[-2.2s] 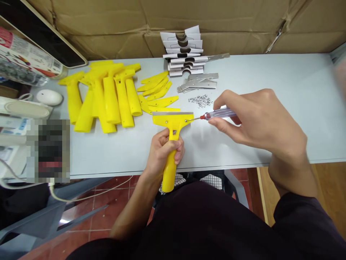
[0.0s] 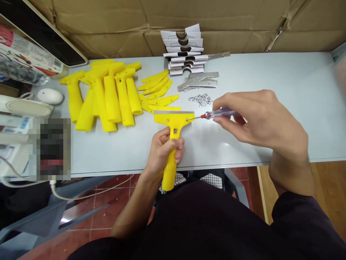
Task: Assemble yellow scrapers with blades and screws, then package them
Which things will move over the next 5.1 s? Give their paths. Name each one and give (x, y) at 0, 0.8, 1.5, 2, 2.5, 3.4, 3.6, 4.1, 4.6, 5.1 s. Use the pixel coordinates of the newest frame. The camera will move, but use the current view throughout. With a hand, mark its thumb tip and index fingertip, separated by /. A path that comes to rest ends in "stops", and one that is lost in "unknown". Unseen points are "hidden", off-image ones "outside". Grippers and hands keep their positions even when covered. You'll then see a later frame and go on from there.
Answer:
left hand: (184, 141)/(178, 145) (183, 140)/(177, 145) (184, 142)/(178, 146) (185, 143)/(178, 148) (185, 143)/(178, 147) (185, 144)/(178, 148) (186, 141)/(180, 146) (188, 141)/(181, 146) (186, 141)/(180, 147) (192, 143)/(183, 147)
right hand: (218, 116)/(212, 114) (218, 121)/(209, 114) (215, 119)/(212, 112) (217, 119)/(213, 112) (216, 121)/(211, 116) (211, 118)/(217, 115) (219, 118)/(212, 116) (212, 118)/(217, 117) (211, 119)/(219, 123) (215, 121)/(210, 121)

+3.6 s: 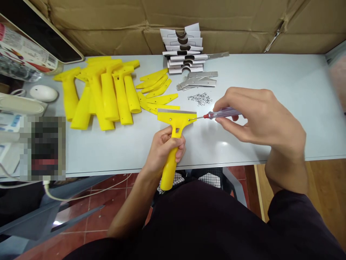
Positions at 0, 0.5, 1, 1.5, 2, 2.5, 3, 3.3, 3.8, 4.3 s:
yellow scraper with metal blade: (176, 138) (177, 139) (175, 138) (178, 138) (179, 138) (169, 105) (170, 112) (174, 113) (176, 116) (177, 116)
clear-handled screwdriver with red collar: (215, 115) (215, 116) (214, 118) (215, 118) (216, 123) (233, 94) (237, 94) (238, 93) (237, 94) hidden
left hand: (186, 140)/(179, 144) (187, 139)/(181, 144) (186, 140)/(179, 145) (191, 142)/(183, 145) (189, 136)/(181, 138) (171, 85)/(170, 101) (174, 90)/(177, 98) (186, 105)/(182, 107) (183, 109)/(183, 112) (186, 111)/(185, 113)
right hand: (218, 116)/(212, 114) (212, 117)/(217, 116) (211, 118)/(218, 122) (214, 119)/(209, 120) (220, 126)/(209, 124) (235, 104)/(232, 100) (241, 98)/(236, 96) (239, 99)/(235, 94) (235, 99)/(234, 94) (215, 101)/(208, 104)

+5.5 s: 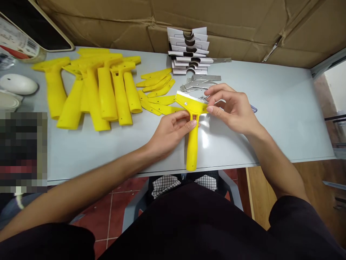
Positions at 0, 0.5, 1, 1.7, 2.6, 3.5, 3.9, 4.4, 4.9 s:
yellow scraper with metal blade: (194, 124) (193, 124) (194, 124) (183, 122) (182, 121) (193, 132) stops
left hand: (205, 124)/(201, 121) (204, 123)/(201, 119) (205, 124)/(203, 119) (196, 124)/(184, 91) (198, 114)/(193, 101) (201, 122)/(195, 116) (202, 123)/(196, 116) (204, 124)/(196, 118) (204, 125)/(197, 119)
right hand: (202, 111)/(206, 109) (202, 106)/(205, 108) (198, 111)/(207, 100) (203, 111)/(211, 99) (215, 99)/(219, 101) (216, 102)/(213, 105) (204, 113)/(202, 115) (202, 115)/(203, 115) (202, 116)/(204, 116)

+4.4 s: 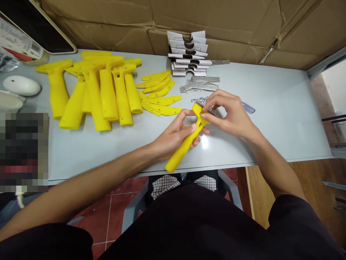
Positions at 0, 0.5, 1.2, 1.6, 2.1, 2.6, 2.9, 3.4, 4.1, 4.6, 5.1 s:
clear-handled screwdriver with red collar: (245, 106) (245, 106) (245, 106) (240, 102) (237, 102) (214, 112) (213, 111) (214, 109) (212, 108) (211, 108) (192, 98)
left hand: (203, 124)/(195, 118) (203, 124)/(196, 119) (207, 128)/(194, 121) (202, 124)/(191, 120) (196, 120)/(187, 115) (197, 120)/(186, 115) (196, 120)/(187, 115) (195, 120)/(187, 115) (194, 117)/(185, 113) stops
right hand: (201, 115)/(202, 115) (201, 115)/(203, 116) (198, 118)/(202, 115) (224, 101)/(224, 98) (239, 106)/(237, 104) (216, 116)/(209, 113) (215, 115)/(207, 113) (216, 114)/(207, 112) (217, 111)/(207, 108) (217, 110)/(207, 108) (198, 99)/(191, 108)

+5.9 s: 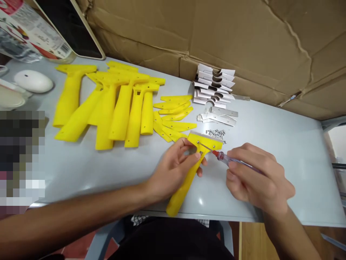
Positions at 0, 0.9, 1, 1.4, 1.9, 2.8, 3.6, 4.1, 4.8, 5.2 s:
clear-handled screwdriver with red collar: (228, 159) (229, 161) (229, 161) (236, 156) (233, 157) (231, 156) (232, 155) stops

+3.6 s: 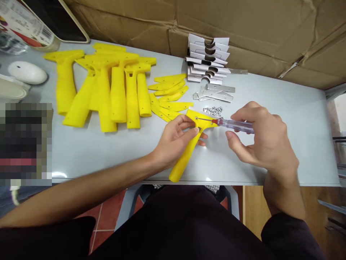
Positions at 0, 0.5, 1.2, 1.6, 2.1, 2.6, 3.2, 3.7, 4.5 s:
right hand: (227, 130)/(227, 122) (228, 130)/(227, 128) (225, 128)/(227, 122) (227, 125)/(227, 119) (227, 127)/(228, 125) (224, 127)/(230, 128) (224, 129)/(228, 124) (226, 129)/(228, 122) (228, 131)/(224, 130)

